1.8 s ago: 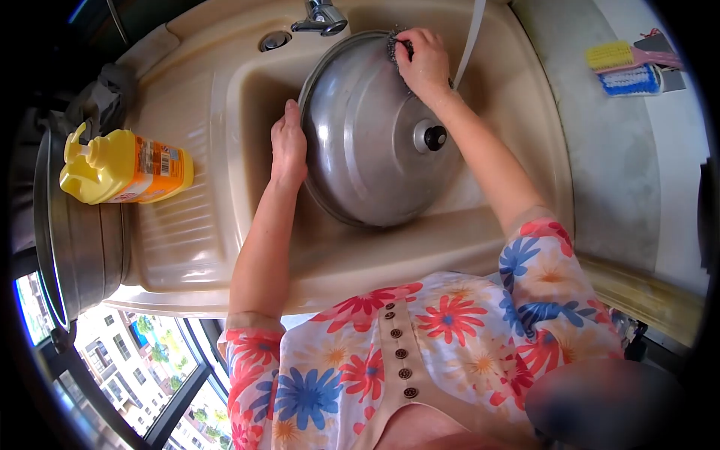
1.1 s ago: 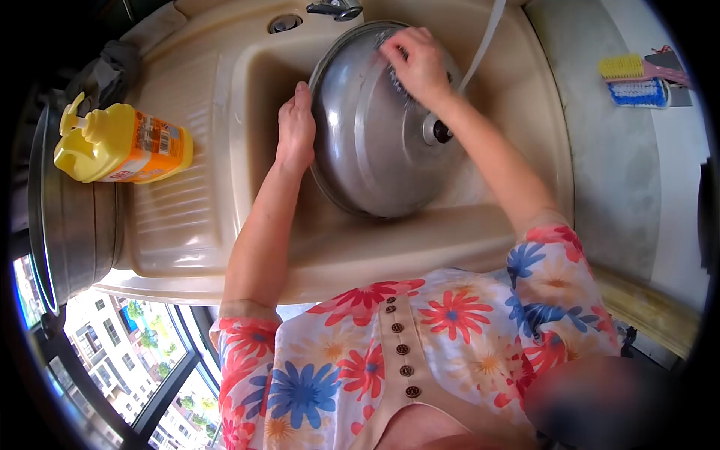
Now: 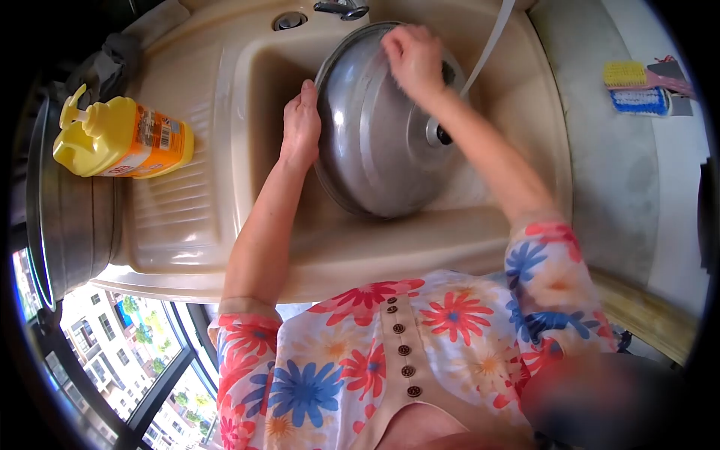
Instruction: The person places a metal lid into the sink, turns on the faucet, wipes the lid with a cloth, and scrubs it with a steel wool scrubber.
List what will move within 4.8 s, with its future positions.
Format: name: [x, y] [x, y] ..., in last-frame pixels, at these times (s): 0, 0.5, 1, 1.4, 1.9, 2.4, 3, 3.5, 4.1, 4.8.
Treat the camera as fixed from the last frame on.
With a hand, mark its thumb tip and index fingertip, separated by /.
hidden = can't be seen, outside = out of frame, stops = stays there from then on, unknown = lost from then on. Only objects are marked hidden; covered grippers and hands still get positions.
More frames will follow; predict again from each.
domed metal lid with black knob: [389, 119] [392, 119] [392, 119] [391, 120] [396, 120] [396, 120] [397, 119] [399, 121] [408, 124] [408, 117]
steel wool scrubber: [430, 70] [403, 110] [390, 117] [395, 126] [436, 93] [434, 60] [419, 111] [447, 83] [430, 80] [449, 74]
left hand: [309, 78]/[325, 92] [308, 81]/[324, 94] [306, 83]/[328, 94] [305, 83]/[322, 93] [313, 82]/[333, 93] [313, 83]/[330, 92] [311, 83]/[330, 92] [313, 86]/[331, 94] [322, 102]/[347, 107] [324, 89]/[339, 101]
right hand: [388, 40]/[388, 43] [350, 101]/[350, 102] [328, 131]/[322, 114] [346, 140]/[331, 115] [393, 77]/[397, 54] [436, 38]/[441, 35] [366, 109]/[365, 81] [398, 57]/[403, 38] [409, 66]/[416, 59] [408, 64]/[413, 42]

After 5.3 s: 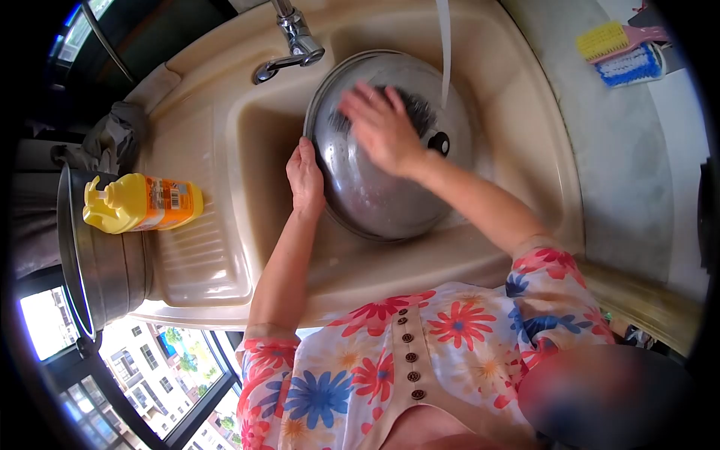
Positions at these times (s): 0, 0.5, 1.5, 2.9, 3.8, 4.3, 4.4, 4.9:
steel wool scrubber: [405, 110] [403, 103] [404, 98] [401, 90] [393, 105] [399, 97] [400, 86] [400, 93]
right hand: [357, 130]/[346, 107] [362, 109]/[363, 105] [381, 82]/[382, 78] [374, 78]/[368, 77] [364, 92]/[358, 90] [361, 115]/[354, 110] [374, 75]/[370, 69] [360, 101]/[355, 95]

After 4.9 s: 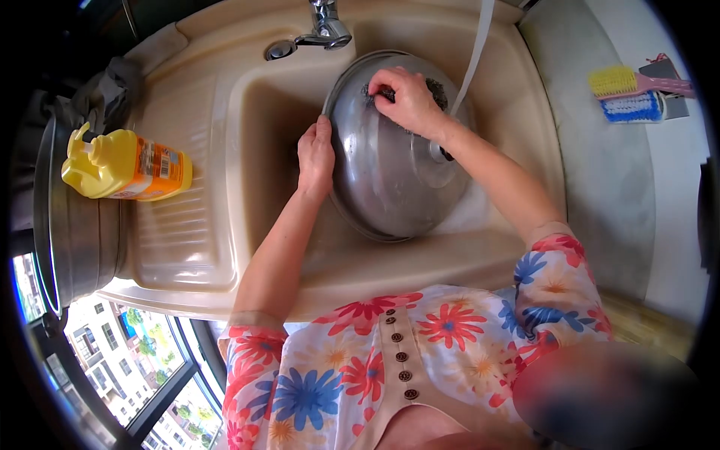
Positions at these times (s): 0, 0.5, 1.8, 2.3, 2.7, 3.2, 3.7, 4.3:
domed metal lid with black knob: [399, 145] [399, 146] [398, 145] [393, 166] [387, 168] [387, 176] [381, 181] [397, 166]
steel wool scrubber: [421, 94] [420, 92] [415, 75] [431, 60] [458, 85] [465, 88] [392, 104] [441, 97]
left hand: [321, 114]/[336, 124] [322, 114]/[332, 123] [318, 114]/[327, 120] [324, 101]/[341, 115] [313, 104]/[324, 127] [317, 118]/[326, 138] [303, 132]/[315, 148] [316, 125]/[318, 147]
right hand: [379, 95]/[376, 88] [402, 66]/[399, 61] [384, 51]/[386, 38] [354, 101]/[348, 89] [422, 72]/[426, 63] [417, 80]/[428, 70] [340, 125]/[359, 99] [378, 100]/[398, 84]

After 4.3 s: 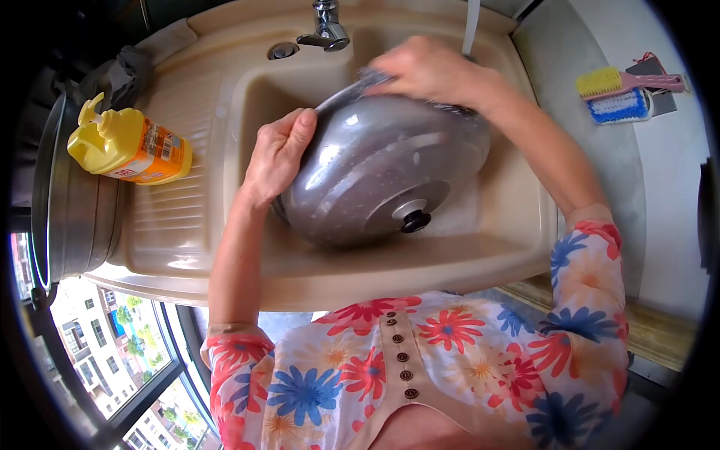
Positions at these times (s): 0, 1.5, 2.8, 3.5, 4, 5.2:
domed metal lid with black knob: [385, 155] [378, 169] [377, 161] [373, 156] [369, 160] [369, 163]
steel wool scrubber: [428, 92] [426, 145] [482, 126] [494, 93] [462, 79] [459, 96]
right hand: [369, 94]/[388, 80] [383, 93]/[387, 88] [467, 82]/[460, 80] [435, 66]/[425, 60] [447, 67]/[435, 60] [427, 60]/[426, 56]

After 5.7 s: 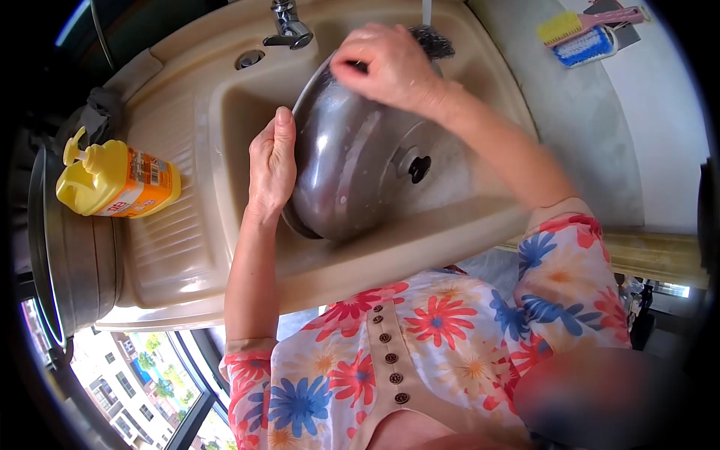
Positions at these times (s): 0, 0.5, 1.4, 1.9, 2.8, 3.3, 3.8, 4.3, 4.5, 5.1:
domed metal lid with black knob: [360, 146] [374, 141] [424, 135] [420, 129] [415, 125] [399, 119] [396, 115] [390, 123] [393, 121] [373, 100]
steel wool scrubber: [425, 45] [451, 47] [507, 67] [500, 54] [460, 34] [453, 58] [421, 49] [441, 56] [440, 67] [420, 98]
wet gray-brown dishcloth: hidden hidden [300, 136] [305, 156] [335, 189] hidden hidden hidden hidden hidden
left hand: [281, 106]/[290, 142] [303, 112]/[317, 135] [363, 153]/[355, 146] [316, 193]/[310, 191] [405, 119]/[401, 100] [372, 120]/[362, 98] [349, 115]/[342, 96] [327, 73]/[331, 100] [328, 76]/[335, 93] [307, 88]/[318, 90]
right hand: [344, 66]/[348, 63] [364, 64]/[370, 60] [457, 115]/[452, 90] [451, 102]/[446, 76] [401, 95]/[401, 74] [408, 28]/[415, 20] [398, 30]/[397, 28] [362, 52]/[368, 50] [403, 34]/[403, 36] [370, 80]/[374, 78]

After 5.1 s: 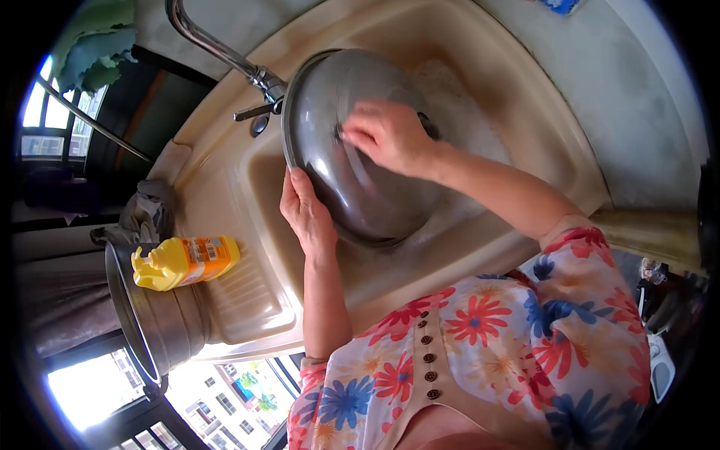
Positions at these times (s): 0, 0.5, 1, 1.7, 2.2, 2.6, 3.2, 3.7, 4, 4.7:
domed metal lid with black knob: [362, 147] [357, 156] [358, 160] stops
steel wool scrubber: [405, 130] [392, 118] [384, 115] [397, 122] [407, 163] [407, 173] [373, 124] [418, 203] [415, 182] [407, 166]
right hand: [347, 134]/[350, 130] [329, 107]/[335, 109] [330, 106]/[331, 97] [328, 114]/[328, 106] [352, 158]/[350, 153] [351, 169]/[340, 165] [322, 114]/[329, 110] [362, 197]/[367, 194] [354, 177]/[360, 176] [341, 162]/[347, 159]

